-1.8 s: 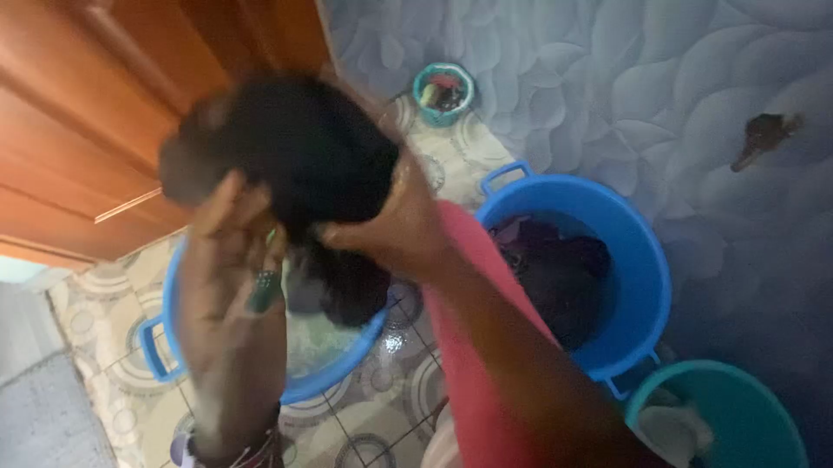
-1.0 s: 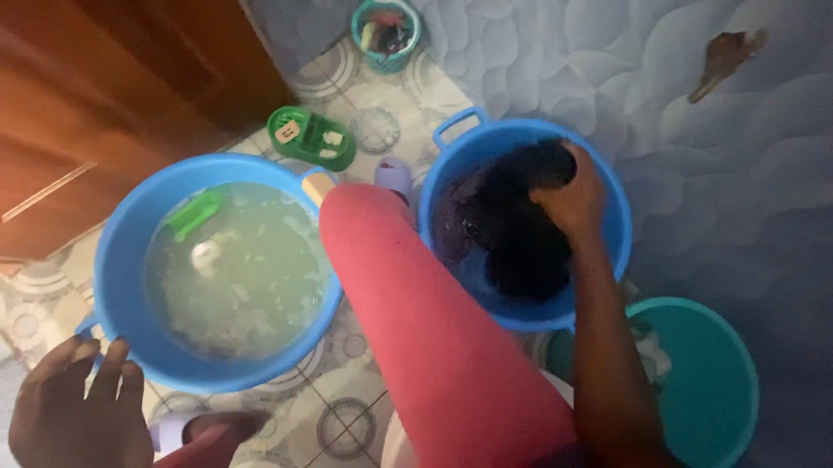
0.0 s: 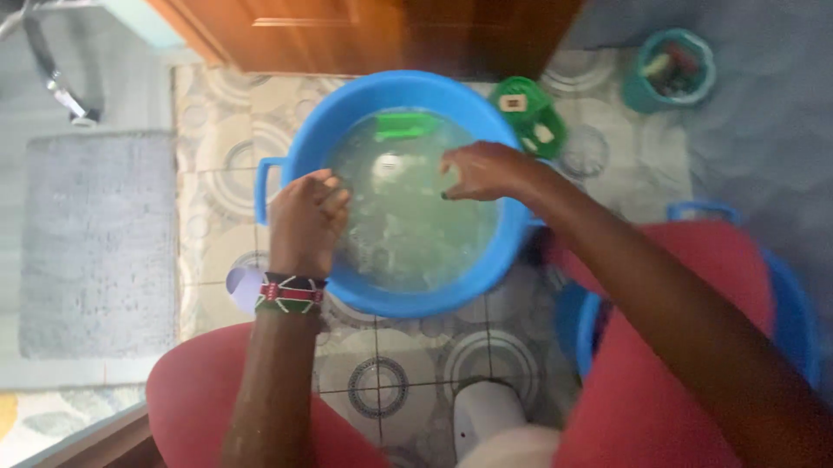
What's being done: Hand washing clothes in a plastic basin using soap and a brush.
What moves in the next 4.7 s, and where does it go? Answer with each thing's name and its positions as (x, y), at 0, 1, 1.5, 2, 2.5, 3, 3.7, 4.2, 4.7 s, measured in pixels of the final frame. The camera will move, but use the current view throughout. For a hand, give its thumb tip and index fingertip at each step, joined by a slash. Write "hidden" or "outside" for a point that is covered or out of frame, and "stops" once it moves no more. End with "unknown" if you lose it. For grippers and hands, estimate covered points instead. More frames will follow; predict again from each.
grey and white garment: (388, 169) (423, 203) (420, 198) (422, 203) (402, 202) (375, 206) (397, 214) (397, 219) (404, 262)
yellow soap bar: (534, 185) (534, 185) (534, 185) (534, 185) (534, 185) (509, 194) (507, 187) (468, 213) (391, 236)
left hand: (311, 184)/(324, 176) (319, 198)/(337, 196) (316, 201)/(332, 199) (306, 201)/(320, 198) (380, 218)/(401, 218) (377, 208)/(377, 198) (380, 233)/(367, 211) (366, 220)/(395, 218) (370, 227)/(393, 215)
right hand: (450, 201)/(446, 173) (422, 215)/(432, 218) (385, 206)/(389, 193) (391, 220)/(389, 207) (415, 208)/(384, 176) (500, 216)/(492, 165) (489, 181)/(498, 158) (479, 203)/(470, 196) (353, 204)/(348, 198)

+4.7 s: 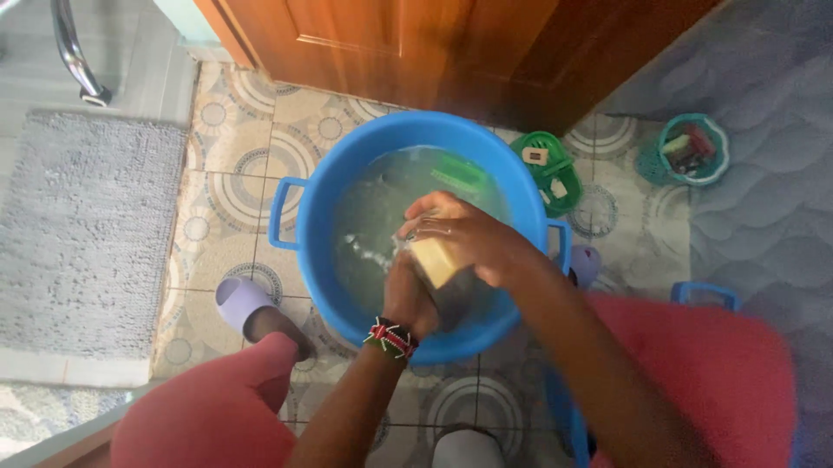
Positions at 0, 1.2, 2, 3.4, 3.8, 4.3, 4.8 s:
grey and white garment: (440, 289) (437, 241) (442, 294) (444, 232) (434, 241) (421, 239) (420, 234)
yellow soap bar: (435, 261) (454, 228) (433, 212) (413, 317) (471, 222) (460, 207) (445, 257)
left hand: (412, 248)/(436, 240) (432, 249)/(429, 218) (441, 248)/(433, 230) (434, 233)/(472, 221) (448, 245)/(480, 250) (429, 246)/(447, 234) (445, 256)/(448, 246)
right hand: (416, 228)/(406, 218) (441, 230)/(449, 218) (429, 223)/(434, 174) (411, 296)/(417, 248) (455, 220)/(465, 211) (447, 201)/(449, 185) (428, 255)/(445, 222)

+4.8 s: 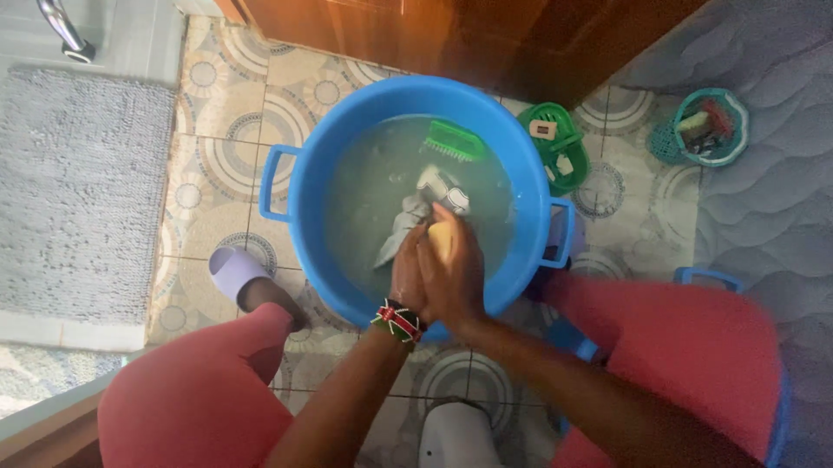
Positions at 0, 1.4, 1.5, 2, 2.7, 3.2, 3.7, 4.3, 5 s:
grey and white garment: (416, 218) (430, 217) (431, 219) (435, 224) (411, 226) (460, 216) (432, 214) (442, 217) (417, 213)
yellow soap bar: (442, 242) (457, 249) (450, 262) (471, 198) (467, 217) (519, 180) (483, 189) (427, 304) (442, 234)
left hand: (442, 241)/(446, 231) (446, 252)/(443, 227) (441, 245)/(440, 227) (425, 226)/(443, 216) (409, 226)/(426, 217) (488, 262)/(483, 236) (441, 228)/(458, 219) (438, 205)/(480, 205) (433, 237)/(443, 227)
right hand: (424, 241)/(443, 206) (442, 242)/(463, 209) (436, 257)/(459, 220) (475, 183)/(461, 176) (492, 169)/(462, 178) (475, 195)/(479, 197) (459, 184)/(464, 171) (415, 281)/(425, 262) (424, 230)/(439, 189)

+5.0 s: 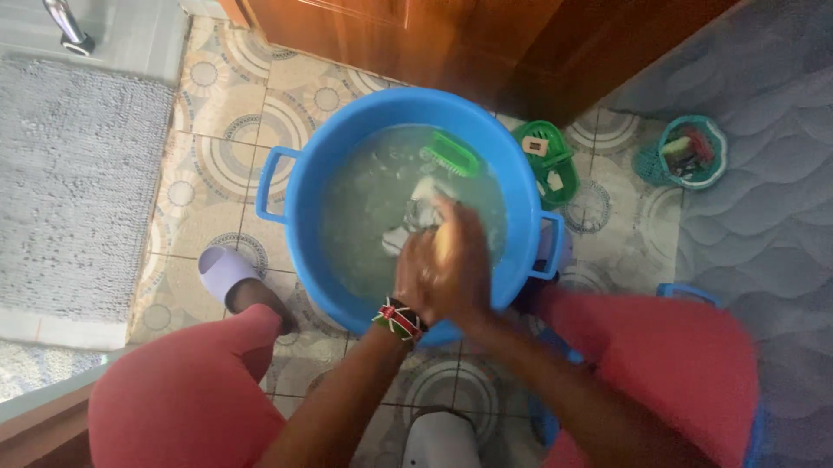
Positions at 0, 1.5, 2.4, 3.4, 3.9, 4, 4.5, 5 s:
grey and white garment: (418, 221) (420, 236) (411, 215) (418, 225) (437, 232) (430, 217) (428, 229) (415, 233)
yellow soap bar: (444, 243) (456, 224) (432, 275) (478, 217) (500, 191) (472, 233) (488, 201) (462, 199)
left hand: (433, 245)/(442, 236) (463, 271)/(443, 238) (412, 209)/(426, 190) (430, 210)/(454, 189) (454, 226)/(469, 217) (441, 209)/(459, 195) (442, 226)/(466, 216) (436, 232)/(470, 226)
right hand: (427, 239)/(444, 199) (440, 224)/(448, 210) (420, 273)/(423, 215) (449, 211)/(448, 185) (468, 197)/(476, 164) (462, 225)/(478, 193) (462, 212)/(486, 167) (444, 212)/(452, 166)

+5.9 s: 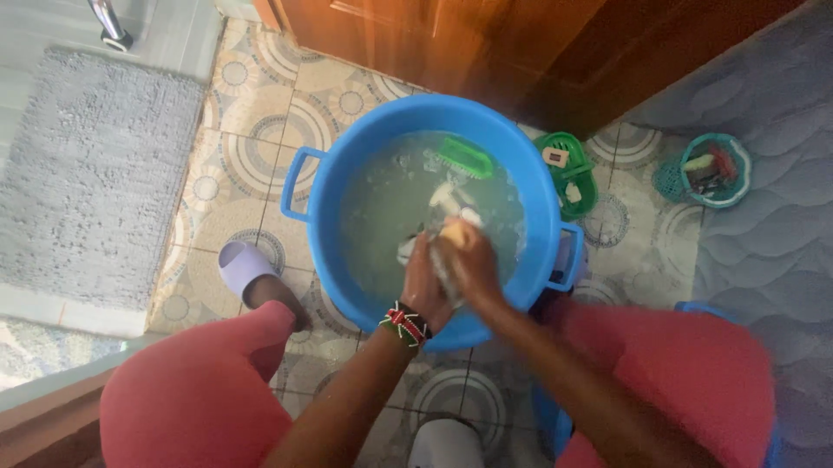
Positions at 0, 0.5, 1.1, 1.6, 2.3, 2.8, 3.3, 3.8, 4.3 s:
grey and white garment: (437, 247) (431, 250) (418, 250) (440, 263) (420, 259) (428, 251) (412, 256) (421, 263) (434, 247)
yellow soap bar: (454, 234) (467, 241) (438, 288) (466, 264) (456, 241) (463, 233) (430, 280) (439, 295) (450, 271)
left hand: (464, 250)/(468, 240) (450, 255)/(475, 258) (411, 259)/(433, 263) (463, 288)/(454, 267) (397, 223)/(443, 225) (456, 275)/(461, 269) (427, 282)/(419, 274) (432, 275)/(437, 267) (450, 275)/(444, 253)
right hand: (441, 239)/(448, 227) (453, 242)/(463, 226) (413, 284)/(445, 254) (445, 260)/(456, 252) (436, 262)/(434, 240) (440, 247)/(449, 224) (419, 284)/(440, 255) (424, 296)/(450, 262) (435, 272)/(441, 241)

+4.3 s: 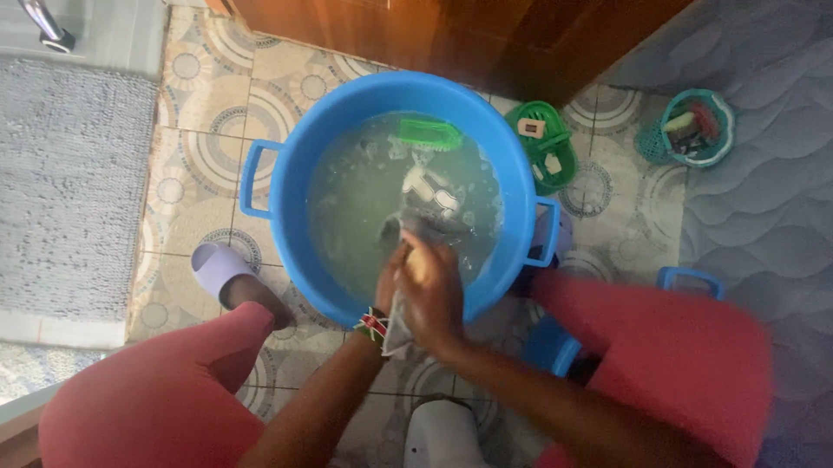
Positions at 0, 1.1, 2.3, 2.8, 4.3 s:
grey and white garment: (409, 237) (433, 232) (404, 246) (403, 211) (439, 248)
yellow soap bar: (418, 264) hidden (541, 227) stops
green scrub brush: (428, 133) (428, 133) (452, 181) (390, 286) (482, 256)
left hand: (427, 264)/(420, 242) (437, 266)/(436, 271) (380, 244)/(386, 253) (384, 212)/(400, 210) (427, 240)/(454, 248)
right hand: (405, 265)/(410, 231) (510, 204)/(520, 184) (440, 193)/(478, 171) (403, 260)/(435, 252) (462, 235)/(477, 258)

